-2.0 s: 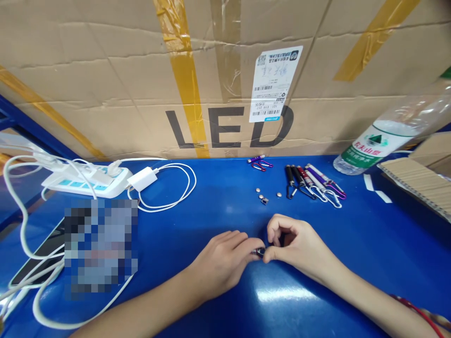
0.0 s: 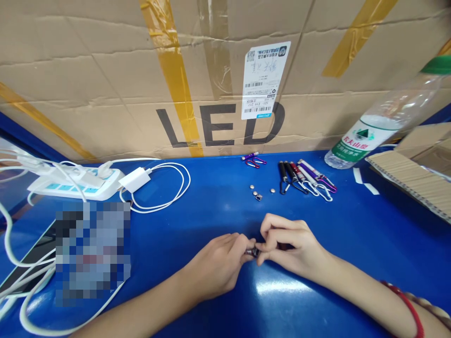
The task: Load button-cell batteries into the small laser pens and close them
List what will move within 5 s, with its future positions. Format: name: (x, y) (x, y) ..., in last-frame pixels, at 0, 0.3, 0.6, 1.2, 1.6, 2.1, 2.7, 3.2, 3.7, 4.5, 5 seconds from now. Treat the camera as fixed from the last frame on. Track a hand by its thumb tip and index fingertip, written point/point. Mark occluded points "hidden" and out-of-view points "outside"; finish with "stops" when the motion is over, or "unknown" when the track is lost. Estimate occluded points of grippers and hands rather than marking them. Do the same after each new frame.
red laser pen body: (249, 252) (251, 246) (249, 243) (251, 244) (248, 241) (247, 241) (252, 247) (251, 240) (247, 239) (250, 244) (246, 235)
metal end cap: (255, 252) (255, 246) (257, 244) (255, 245) (251, 242) (252, 242) (255, 247) (256, 240) (254, 240) (255, 245) (254, 236)
left hand: (248, 253)/(249, 257) (248, 247)/(252, 245) (251, 246)/(256, 236) (246, 244)/(256, 241) (245, 241)/(253, 233) (247, 245)/(252, 242) (244, 247)/(250, 248) (246, 242)/(253, 235) (246, 242)/(253, 240) (246, 245)/(255, 237) (244, 235)/(249, 227)
right hand: (255, 249)/(264, 258) (252, 250)/(271, 253) (250, 246)/(271, 248) (249, 245)/(266, 246) (257, 242)/(255, 238) (262, 242)/(264, 253) (247, 248)/(269, 255) (251, 239)/(269, 248) (258, 236)/(258, 249) (249, 244)/(263, 253) (252, 237)/(265, 243)

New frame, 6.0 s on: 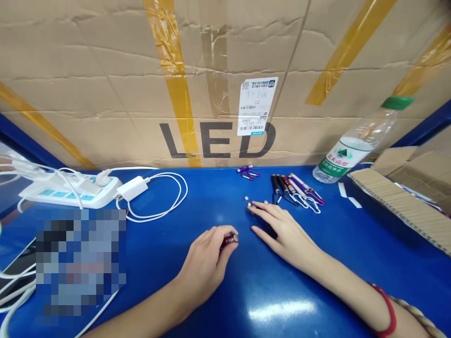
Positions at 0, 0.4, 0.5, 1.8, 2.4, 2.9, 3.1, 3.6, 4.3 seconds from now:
red laser pen body: (230, 239) (230, 242) (230, 244) (234, 246) (235, 249) (236, 248) (237, 249) (238, 251) (235, 246)
metal end cap: hidden hidden hidden hidden (252, 234) (245, 242) (245, 243) (248, 244) (241, 241)
left hand: (231, 241)/(236, 234) (232, 244)/(236, 237) (232, 244)/(236, 237) (235, 247)/(240, 245) (239, 251)/(242, 245) (240, 253)/(242, 245) (241, 252)/(242, 246) (242, 254)/(243, 247) (240, 249)/(238, 246)
right hand: (255, 226)/(248, 209) (256, 225)/(251, 208) (256, 224)/(252, 207) (257, 223)/(256, 224) (255, 230)/(255, 232) (248, 238)/(251, 242) (248, 239)/(249, 243) (250, 237)/(250, 240) (247, 240)/(245, 239)

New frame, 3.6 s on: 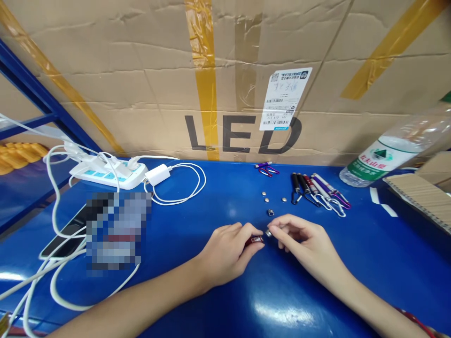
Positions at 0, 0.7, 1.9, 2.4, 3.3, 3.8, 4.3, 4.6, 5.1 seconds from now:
red laser pen body: (255, 239) (253, 235) (256, 234) (257, 242) (258, 245) (258, 241) (253, 234) (252, 231) (255, 234)
metal end cap: (268, 233) (261, 231) (262, 234) (263, 243) (264, 245) (264, 241) (260, 235) (259, 231) (260, 235)
left hand: (260, 243)/(260, 237) (257, 238)/(255, 236) (256, 236)/(262, 233) (257, 244)/(255, 247) (261, 247)/(258, 246) (260, 241)/(258, 242) (255, 236)/(257, 235) (253, 233)/(257, 231) (253, 236)/(258, 236)
right hand: (269, 228)/(268, 231) (266, 230)/(263, 230) (264, 239)/(264, 242) (268, 242)/(268, 254) (263, 245)/(274, 255) (264, 243)/(270, 250) (265, 243)/(260, 231) (276, 222)/(270, 208) (277, 199)/(273, 190)

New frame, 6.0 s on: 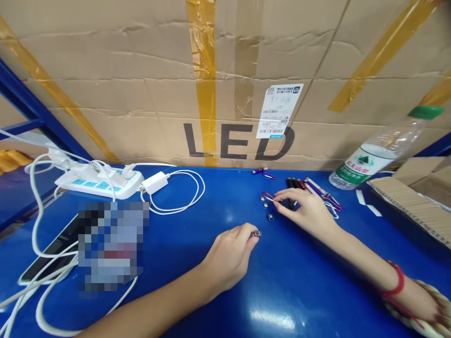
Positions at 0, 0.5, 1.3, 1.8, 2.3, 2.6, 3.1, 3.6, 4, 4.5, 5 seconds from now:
red laser pen body: (254, 234) (243, 235) (253, 242) (255, 243) (260, 242) (257, 239) (260, 237) (269, 208) (285, 184) stops
metal end cap: (258, 234) (247, 228) (256, 239) (258, 239) (264, 241) (262, 236) (268, 237) (279, 208) hidden hidden hidden
red carabiner clip: (268, 197) (260, 233) (265, 245) (266, 235) (270, 233) (270, 231) (274, 236) (290, 208) (288, 202) (287, 197) (287, 197)
left hand: (253, 236)/(256, 240) (253, 233)/(246, 234) (255, 242)/(255, 246) (261, 247)/(258, 247) (263, 247)/(261, 250) (260, 242)/(262, 241) (260, 238)/(261, 238) (253, 236)/(255, 216) (251, 238)/(257, 222) (251, 239)/(258, 227) (252, 240)/(259, 230)
right hand: (276, 202)/(274, 203) (271, 242)/(268, 238) (265, 249)/(256, 241) (274, 240)/(263, 237) (278, 240)/(266, 225) (277, 239)/(264, 225) (272, 244)/(261, 228) (289, 212)/(283, 208) (288, 191)/(284, 188) (284, 199)/(282, 194) (260, 173)/(257, 174)

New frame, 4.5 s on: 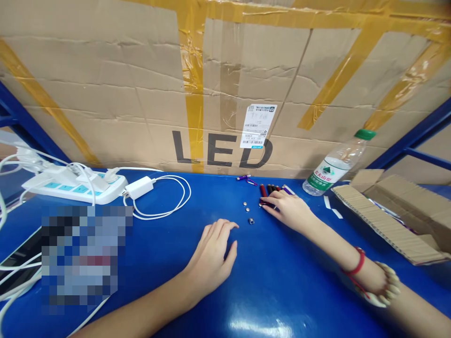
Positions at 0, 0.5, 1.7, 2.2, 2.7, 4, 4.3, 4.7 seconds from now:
purple laser pen body: (244, 177) (239, 178) (240, 232) (234, 222) (230, 231) (229, 233) (229, 236) (234, 237)
left hand: (232, 241)/(239, 229) (232, 241)/(239, 232) (232, 239)/(242, 238) (225, 230)/(237, 218) (229, 230)/(234, 229) (232, 233)/(232, 237) (234, 236)/(235, 238) (238, 239)/(240, 236)
right hand: (263, 204)/(262, 199) (243, 180)/(240, 180) (251, 220)/(246, 212) (252, 220)/(245, 213) (251, 221)/(245, 215) (260, 211)/(254, 209) (257, 212)/(254, 209) (255, 218)/(252, 217)

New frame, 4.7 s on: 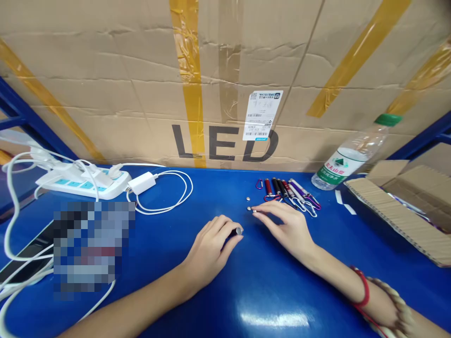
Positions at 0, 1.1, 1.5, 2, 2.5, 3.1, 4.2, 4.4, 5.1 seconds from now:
silver button-cell battery: (248, 198) (248, 198) (248, 198) (248, 198) (248, 198) hidden (246, 224) (248, 222) hidden
silver button-cell battery: (249, 207) (248, 215) (248, 217) (248, 221) hidden hidden hidden hidden hidden
left hand: (239, 235)/(241, 232) (241, 236)/(239, 234) (241, 237)/(239, 235) (242, 237)/(241, 234) (243, 242)/(244, 236) (243, 242)/(242, 239) (243, 240)/(242, 238) (245, 244)/(241, 238) (244, 240)/(241, 236)
right hand: (258, 214)/(254, 212) (252, 223)/(249, 210) (253, 219)/(246, 216) (251, 223)/(248, 221) (248, 242)/(246, 242) (248, 221)/(246, 199) (247, 225)/(247, 223) (249, 225)/(246, 222) (252, 228)/(246, 222)

